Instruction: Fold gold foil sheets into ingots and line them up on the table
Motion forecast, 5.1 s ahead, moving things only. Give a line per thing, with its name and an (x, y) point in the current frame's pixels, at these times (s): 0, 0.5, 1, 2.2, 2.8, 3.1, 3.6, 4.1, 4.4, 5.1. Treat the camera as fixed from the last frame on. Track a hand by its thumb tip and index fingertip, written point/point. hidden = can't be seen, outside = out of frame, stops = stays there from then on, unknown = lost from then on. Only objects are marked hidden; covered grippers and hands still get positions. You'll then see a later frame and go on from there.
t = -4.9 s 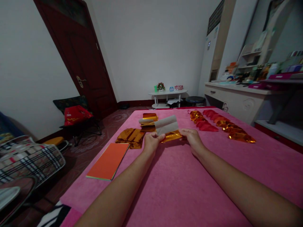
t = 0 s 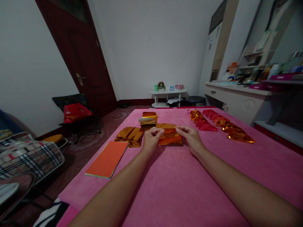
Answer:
gold foil sheet with white backing: (169, 134) (169, 135) (170, 136) (169, 139) (171, 143) (172, 139) (171, 142) (168, 140) (167, 139) (169, 145)
left hand: (164, 131)/(165, 131) (164, 132)/(162, 128) (164, 132)/(163, 130) (166, 132)/(168, 135) (167, 133)/(168, 136) (164, 130)/(164, 133) (168, 132)/(166, 136) (164, 130)/(163, 133) (162, 129)/(160, 134) (172, 134)/(165, 137)
right hand: (177, 129)/(176, 128) (176, 130)/(178, 125) (177, 130)/(177, 128) (173, 132)/(173, 133) (174, 135)/(172, 136) (178, 132)/(176, 134) (175, 134)/(174, 136) (178, 133)/(176, 136) (181, 131)/(180, 134) (170, 135)/(170, 138)

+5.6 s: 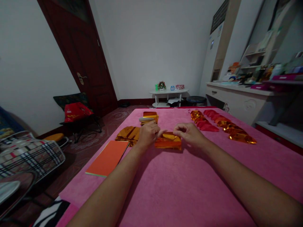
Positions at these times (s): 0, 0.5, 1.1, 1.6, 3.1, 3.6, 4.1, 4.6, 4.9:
gold foil sheet with white backing: (169, 141) (167, 126) (167, 130) (172, 141) (173, 142) (172, 142) (171, 142) (176, 151) (178, 155)
left hand: (163, 129)/(156, 136) (159, 122)/(165, 131) (160, 130)/(159, 131) (164, 141)/(162, 133) (171, 149)/(176, 150) (170, 149)/(176, 149) (169, 151)/(174, 149) (175, 160)/(179, 160) (175, 164)/(180, 163)
right hand: (176, 132)/(177, 135) (176, 130)/(174, 131) (179, 126)/(178, 128) (177, 140)/(175, 135) (183, 153)/(177, 148) (180, 151)/(176, 149) (179, 152)/(175, 148) (187, 159)/(183, 161) (193, 165)/(188, 167)

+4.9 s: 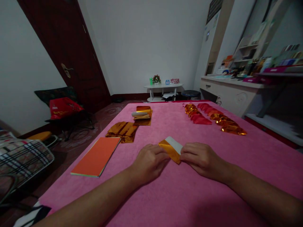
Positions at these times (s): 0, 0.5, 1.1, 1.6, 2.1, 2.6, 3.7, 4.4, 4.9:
gold foil sheet with white backing: (171, 149) (174, 150) (173, 155) (171, 152) (169, 140) (165, 141) (166, 146) stops
left hand: (168, 159)/(173, 158) (165, 150)/(163, 145) (164, 144)/(160, 150) (161, 143)/(158, 149) (159, 147)/(164, 148) (153, 142)/(158, 144) (168, 161)/(173, 157) (170, 162)/(172, 161) (167, 162)/(169, 163)
right hand: (186, 159)/(180, 161) (185, 147)/(187, 149) (183, 143)/(187, 153) (184, 141)/(189, 153) (182, 142)/(179, 136) (180, 149)/(174, 146) (179, 156)/(171, 154) (174, 157)/(173, 160) (174, 158)/(175, 162)

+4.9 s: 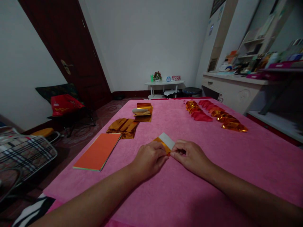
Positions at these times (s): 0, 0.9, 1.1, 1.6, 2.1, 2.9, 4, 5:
gold foil sheet with white backing: (165, 143) (166, 143) (166, 143) (166, 143) (168, 144) (168, 150) (168, 150) (167, 147)
left hand: (167, 157)/(169, 158) (167, 153)/(168, 156) (167, 153)/(167, 156) (166, 150)/(164, 154) (167, 149)/(163, 153) (167, 159)/(164, 161) (166, 155)/(164, 159) (165, 156)/(161, 152)
right hand: (174, 154)/(175, 157) (176, 151)/(177, 156) (175, 151)/(176, 155) (175, 150)/(176, 154) (180, 155)/(178, 156) (183, 161)/(174, 162) (183, 168)/(178, 172) (180, 167)/(171, 166)

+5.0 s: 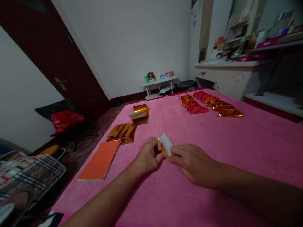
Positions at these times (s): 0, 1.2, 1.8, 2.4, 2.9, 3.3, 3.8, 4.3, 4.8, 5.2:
gold foil sheet with white backing: (165, 145) (164, 146) (174, 145) (166, 152) (174, 156) (174, 155) (171, 148) (170, 146) (169, 150) (170, 149)
left hand: (165, 154)/(160, 151) (163, 156)/(157, 154) (167, 142)/(166, 142) (171, 137)/(169, 138) (179, 144)/(181, 144) (172, 146)/(171, 142) (186, 166)/(183, 162) (177, 161)/(179, 160) (175, 176)/(179, 172) (175, 172)/(180, 166)
right hand: (180, 163)/(172, 163) (178, 162)/(172, 165) (178, 141)/(177, 128) (176, 149)/(174, 148) (182, 147)/(174, 150) (182, 150)/(173, 153) (187, 150)/(178, 154) (184, 156)/(180, 159) (178, 154)/(178, 156) (182, 159)/(181, 161)

